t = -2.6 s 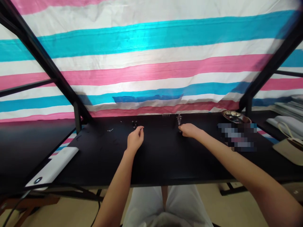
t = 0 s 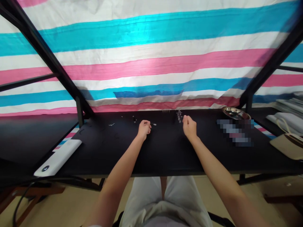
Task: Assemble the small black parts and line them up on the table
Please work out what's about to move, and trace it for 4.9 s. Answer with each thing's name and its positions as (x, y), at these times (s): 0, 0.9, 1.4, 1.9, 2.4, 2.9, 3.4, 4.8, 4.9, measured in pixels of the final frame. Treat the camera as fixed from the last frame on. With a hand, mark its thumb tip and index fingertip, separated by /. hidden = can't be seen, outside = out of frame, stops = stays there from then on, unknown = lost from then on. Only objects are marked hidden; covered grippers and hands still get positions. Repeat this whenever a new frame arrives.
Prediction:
small black pin part: (151, 124) (162, 125) (162, 125) (162, 126) (160, 126) (160, 127) (160, 126) (159, 128) (154, 126)
small clear cap: (155, 124) (166, 124) (166, 125) (166, 125) (164, 126) (164, 127) (164, 126) (164, 129) (165, 126)
left hand: (150, 121)/(149, 123) (161, 126)/(159, 125) (161, 125)/(159, 125) (161, 125)/(159, 126) (159, 123)/(159, 128) (159, 123)/(157, 134) (158, 123)/(158, 129) (158, 128)/(156, 128) (154, 127)/(152, 127)
right hand: (185, 117)/(182, 121) (167, 124)/(168, 125) (167, 124)/(169, 126) (167, 124)/(169, 126) (166, 126)/(167, 128) (165, 127)/(166, 129) (165, 125)/(167, 126) (166, 128)/(166, 128) (170, 127)/(169, 126)

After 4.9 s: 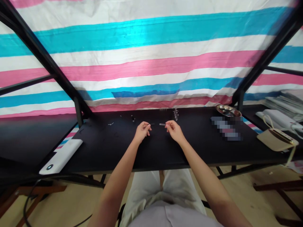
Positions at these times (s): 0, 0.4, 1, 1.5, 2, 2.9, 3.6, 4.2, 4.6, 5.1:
small black pin part: (152, 125) (155, 131) (155, 133) (166, 121) (169, 121) (170, 120) (170, 120) hidden hidden hidden
small clear cap: (162, 125) (158, 131) (158, 132) (183, 116) (177, 120) stops
small black pin part: (133, 120) (133, 120) (133, 120) (133, 120) (133, 120) (133, 120) (134, 117) (158, 124) (159, 124) (158, 126)
small clear cap: (133, 121) (133, 121) (133, 121) (133, 121) (133, 121) (133, 121) (138, 117) (161, 124) stops
left hand: (152, 126)/(149, 126) (157, 133)/(155, 132) (157, 136)/(158, 133) (169, 123)/(167, 122) (170, 123)/(169, 122) (149, 127)/(145, 127) (136, 116)/(135, 116) (159, 125)/(158, 124) (159, 125)/(157, 124) (157, 126)/(155, 124)
right hand: (166, 126)/(166, 124) (159, 132)/(155, 130) (159, 135)/(159, 135) (181, 120)/(181, 120) (177, 122)/(178, 122) (176, 124)/(179, 120) (185, 119)/(184, 117) (163, 123)/(162, 125) stops

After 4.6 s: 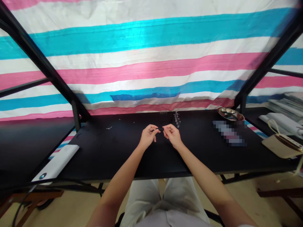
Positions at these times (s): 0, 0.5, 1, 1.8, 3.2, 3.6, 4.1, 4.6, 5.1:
small black pin part: (160, 129) (158, 131) (148, 123) (148, 127) (169, 126) (169, 127) (169, 127) (169, 127) (166, 127)
small clear cap: (163, 128) (163, 130) (165, 126) (161, 131) (179, 129) stops
left hand: (159, 130)/(157, 129) (157, 131)/(155, 129) (148, 124)/(146, 124) (151, 127)/(149, 126) (171, 129)/(169, 128) (167, 131)/(164, 127) (165, 130)/(165, 129) (168, 131)/(171, 123) (167, 128)/(167, 126)
right hand: (165, 128)/(163, 129) (164, 128)/(165, 130) (170, 125)/(169, 127) (165, 133)/(163, 132) (177, 129)/(179, 129) (180, 131)/(182, 129) (181, 132)/(182, 129) (179, 131)/(180, 129) (178, 129)/(179, 130)

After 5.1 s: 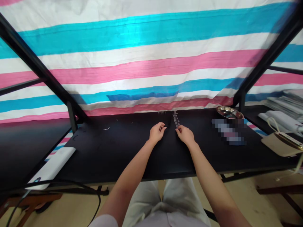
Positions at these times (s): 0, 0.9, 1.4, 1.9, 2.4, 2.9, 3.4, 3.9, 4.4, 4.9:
small black pin part: (164, 127) (168, 126) (167, 126) (169, 127) (168, 129) (155, 126) (124, 123) stops
small clear cap: (178, 128) (172, 130) (172, 131) (171, 128) (171, 128) hidden hidden hidden hidden (127, 126)
left hand: (165, 128)/(165, 127) (166, 126)/(165, 125) (168, 128)/(167, 126) (168, 129)/(169, 126) (169, 131)/(170, 128) (156, 129)/(157, 127) (126, 126)/(125, 125) (127, 126)/(126, 127) (130, 125)/(128, 127) (142, 132)/(138, 131)
right hand: (177, 129)/(177, 130) (172, 133)/(173, 133) (172, 133)/(173, 133) (172, 130)/(171, 129) (172, 131)/(170, 127) (171, 135)/(167, 129) (169, 135)/(166, 134) (170, 134)/(167, 134) (171, 134)/(167, 133) (175, 134)/(175, 135)

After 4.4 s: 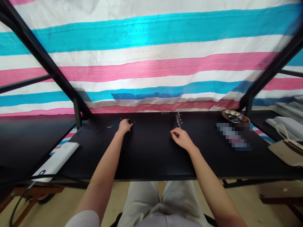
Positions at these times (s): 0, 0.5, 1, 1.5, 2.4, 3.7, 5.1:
small black pin part: hidden hidden hidden (156, 126) (161, 131) stops
small clear cap: (179, 127) (179, 127) (179, 127) (179, 128) (168, 133) (168, 133) (164, 129)
left hand: (133, 124)/(130, 125) (144, 132)/(140, 131) (172, 130)/(174, 121) (158, 128)/(157, 126) (160, 132)/(159, 131) (160, 134)/(160, 131) (158, 132)/(159, 130)
right hand: (174, 135)/(170, 134) (178, 135)/(177, 137) (180, 132)/(181, 134) (179, 129)/(181, 129) (171, 134)/(171, 135) (171, 134)/(170, 134) (168, 135)/(164, 127)

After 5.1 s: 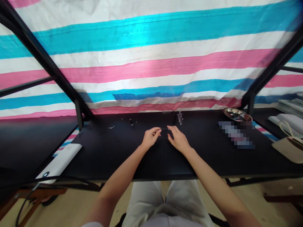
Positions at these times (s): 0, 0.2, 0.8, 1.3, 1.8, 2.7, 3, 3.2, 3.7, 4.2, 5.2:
small black pin part: (163, 129) (163, 129) (164, 130) (162, 130) (135, 124) stops
small clear cap: (167, 129) (167, 129) (168, 131) (165, 131) hidden hidden hidden hidden (136, 124) stops
small black pin part: hidden hidden hidden hidden hidden hidden hidden hidden (175, 121) (175, 121) (162, 125)
small clear cap: hidden hidden hidden hidden (180, 124) (180, 124) (180, 124) (180, 124) (180, 124) (181, 124) (169, 127)
left hand: (161, 131)/(161, 129) (161, 131)/(161, 130) (162, 131)/(162, 130) (165, 134)/(164, 132) (138, 124)/(136, 125) (137, 125)/(135, 125) (138, 126)/(135, 128) (141, 127)/(140, 130) (168, 138)/(168, 133) (175, 125)/(175, 119) (160, 126)/(159, 126)
right hand: (170, 134)/(167, 126) (170, 134)/(167, 126) (170, 133)/(168, 129) (167, 136)/(164, 132) (167, 137)/(163, 136) (166, 138)/(163, 138) (168, 137)/(165, 136) (173, 132)/(171, 131) (185, 127)/(184, 126) (180, 124)/(182, 124) (172, 131)/(172, 132)

